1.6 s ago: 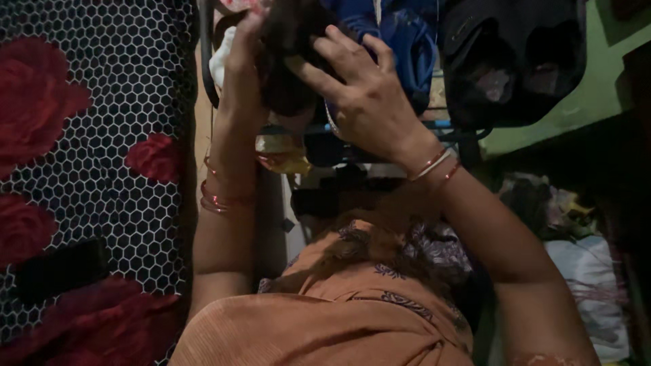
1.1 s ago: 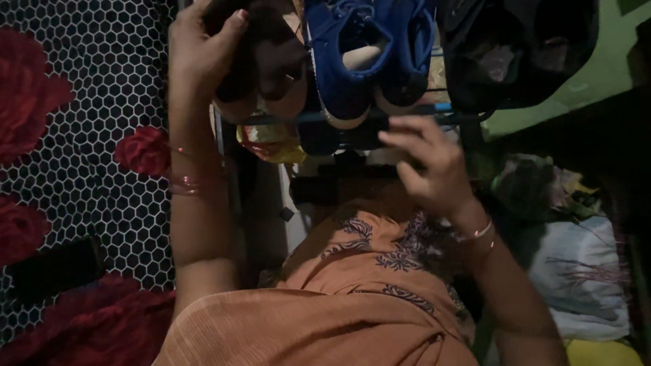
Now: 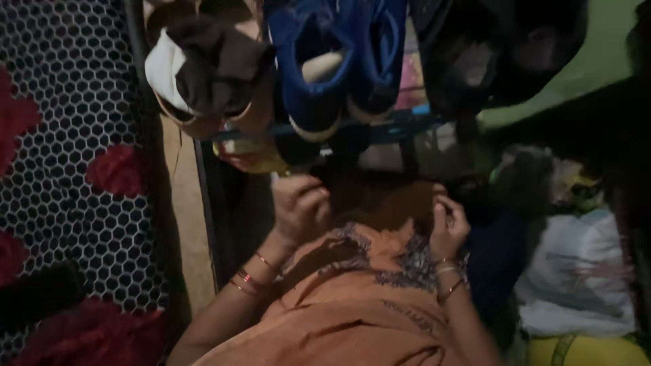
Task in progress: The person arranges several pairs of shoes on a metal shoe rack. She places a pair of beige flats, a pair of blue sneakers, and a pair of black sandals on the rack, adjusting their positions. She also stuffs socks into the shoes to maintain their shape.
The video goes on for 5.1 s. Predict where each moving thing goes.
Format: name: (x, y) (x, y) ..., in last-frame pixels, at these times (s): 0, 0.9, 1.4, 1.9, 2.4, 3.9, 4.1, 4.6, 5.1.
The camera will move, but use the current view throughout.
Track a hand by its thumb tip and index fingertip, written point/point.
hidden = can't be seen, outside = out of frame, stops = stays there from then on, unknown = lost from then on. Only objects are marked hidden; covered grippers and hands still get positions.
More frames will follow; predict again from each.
navy blue sock: hidden hidden hidden hidden hidden hidden hidden (526, 139) outside
left hand: (322, 195)/(320, 189) (337, 185)/(339, 175) (343, 192)/(345, 185) (340, 199)/(340, 193) (336, 203)/(337, 195) (334, 202)/(343, 207) (329, 201)/(336, 203) (335, 185)/(334, 176) outside
right hand: (438, 205)/(439, 197) (435, 211)/(442, 202) (463, 225)/(464, 215) (467, 258)/(457, 237) (467, 288)/(452, 267) (481, 194)/(485, 181) (512, 185)/(525, 183) (555, 122)/(564, 112) outside

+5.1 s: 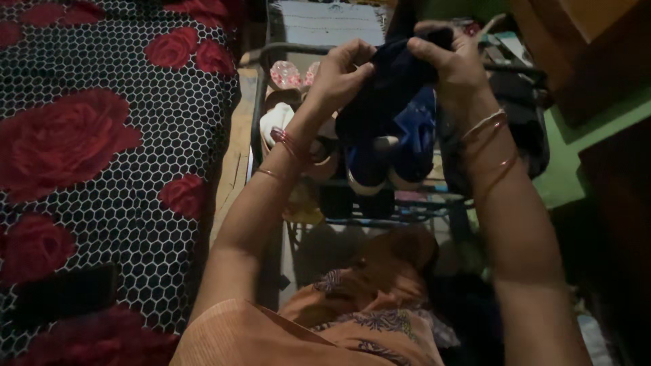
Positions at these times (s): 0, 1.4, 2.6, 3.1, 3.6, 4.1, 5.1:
dark brown sock: (315, 128) (315, 128) (315, 128) (315, 128) (315, 128) (315, 128) (317, 115)
navy blue sock: (389, 81) (341, 77) (344, 75) (348, 62) (355, 64) (355, 75) (357, 70)
left hand: (374, 66)/(376, 54) (338, 70)/(352, 65) (338, 81)/(339, 77) (330, 68)/(339, 62) (346, 88)/(340, 65) (346, 90)/(348, 71) (314, 112)/(314, 91)
right hand: (412, 46)/(416, 29) (372, 77)/(363, 49) (366, 76)/(361, 83) (363, 80)/(364, 70) (378, 81)/(373, 69) (375, 82)/(370, 74) (328, 115)/(335, 94)

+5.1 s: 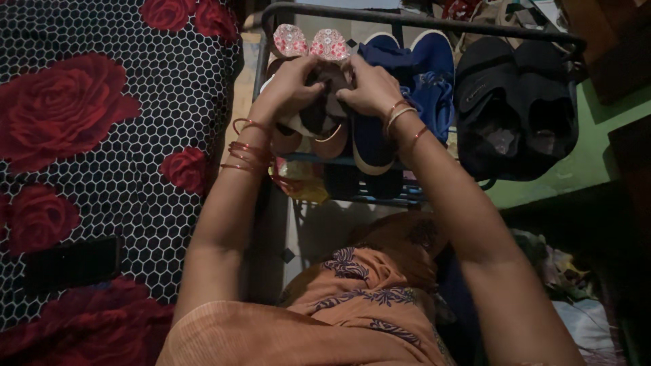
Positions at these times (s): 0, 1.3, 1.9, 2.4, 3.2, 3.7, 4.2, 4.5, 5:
dark brown sock: (328, 91) (330, 45) (341, 51) (372, 57) (374, 63) (374, 60) (364, 56) (353, 61) (374, 65)
left hand: (324, 86)/(323, 62) (321, 71)/(332, 65) (314, 70)/(315, 51) (306, 67)/(312, 48) (304, 62)/(293, 33) (284, 51)/(281, 30) (270, 52)/(253, 25) (255, 63)/(230, 34) (319, 67)/(307, 45)
right hand: (339, 90)/(347, 67) (334, 84)/(328, 58) (370, 49)/(367, 33) (428, 37)/(421, 28) (435, 49)/(454, 25) (439, 55)/(456, 27) (437, 53)/(448, 29) (425, 55)/(432, 32) (414, 58)/(418, 37)

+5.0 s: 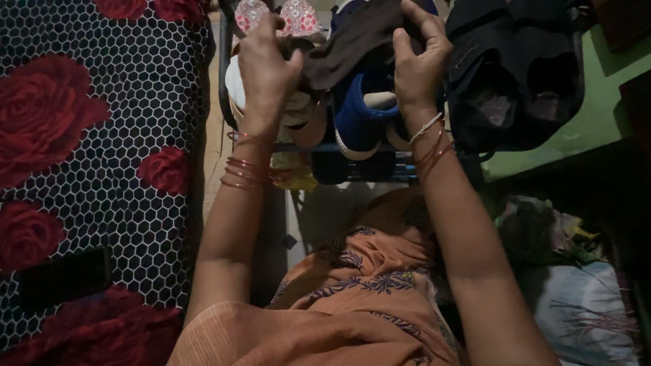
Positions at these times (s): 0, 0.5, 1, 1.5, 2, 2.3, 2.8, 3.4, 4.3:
dark brown sock: (348, 49) (345, 53) (344, 52) (362, 42) (365, 43) (361, 43) (334, 33) (379, 61) (370, 67)
left hand: (296, 48)/(281, 23) (293, 68)/(262, 36) (290, 57)/(261, 10) (334, 49)/(319, 32) (330, 52)/(308, 39) (325, 47)/(301, 25) (313, 34)/(311, 21) (357, 45)/(354, 32) (318, 54)/(308, 30)
right hand: (400, 29)/(404, 4) (398, 31)/(399, 7) (395, 33)/(396, 9) (393, 38)/(395, 13) (395, 38)/(396, 13) (392, 40)/(403, 1) (328, 78)/(327, 44) (396, 81)/(388, 68) (378, 112)/(375, 81)

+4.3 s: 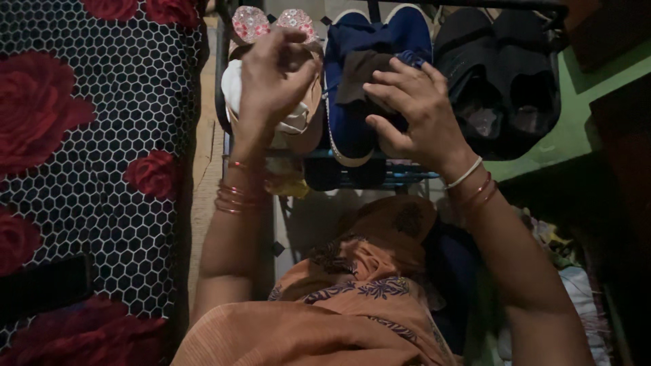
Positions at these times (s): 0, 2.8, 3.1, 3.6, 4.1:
dark brown sock: (364, 77) (388, 96) stops
white sock: (235, 86) (322, 29) (207, 20) (280, 38) outside
left hand: (312, 64)/(303, 40) (271, 22)/outside outside outside outside
right hand: (371, 121)/(368, 91) (353, 41)/(365, 3) (324, 77)/(320, 30) (293, 42)/(285, 33) (388, 22)/(378, 10)

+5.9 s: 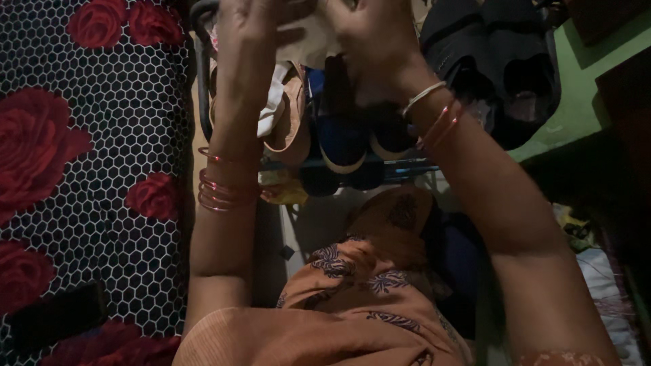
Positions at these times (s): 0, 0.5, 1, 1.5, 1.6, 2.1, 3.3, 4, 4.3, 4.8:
dark brown sock: (351, 89) (351, 89) (351, 89) (351, 89) (351, 89) (351, 89) hidden (390, 74) (390, 74) hidden
white sock: (310, 39) (314, 28) (339, 17) (404, 9) (414, 8) (396, 46) (407, 52) stops
left hand: outside (259, 33)/(272, 24) (304, 11)/(324, 11) (312, 20)/(323, 19) (304, 27)/(310, 27) (250, 81)/(251, 81) (390, 64)/(369, 40) (405, 71)/(365, 54) (406, 82)/(366, 59) (368, 56)/(367, 41)
right hand: (323, 3)/(337, 12) outside/(411, 10) (330, 14)/(341, 26) (434, 4)/(448, 10) (428, 19)/(440, 10) (419, 36)/(421, 17) (376, 82)/(379, 46) (437, 57)/(468, 16) (430, 79)/(472, 38) (380, 61)/(379, 46)

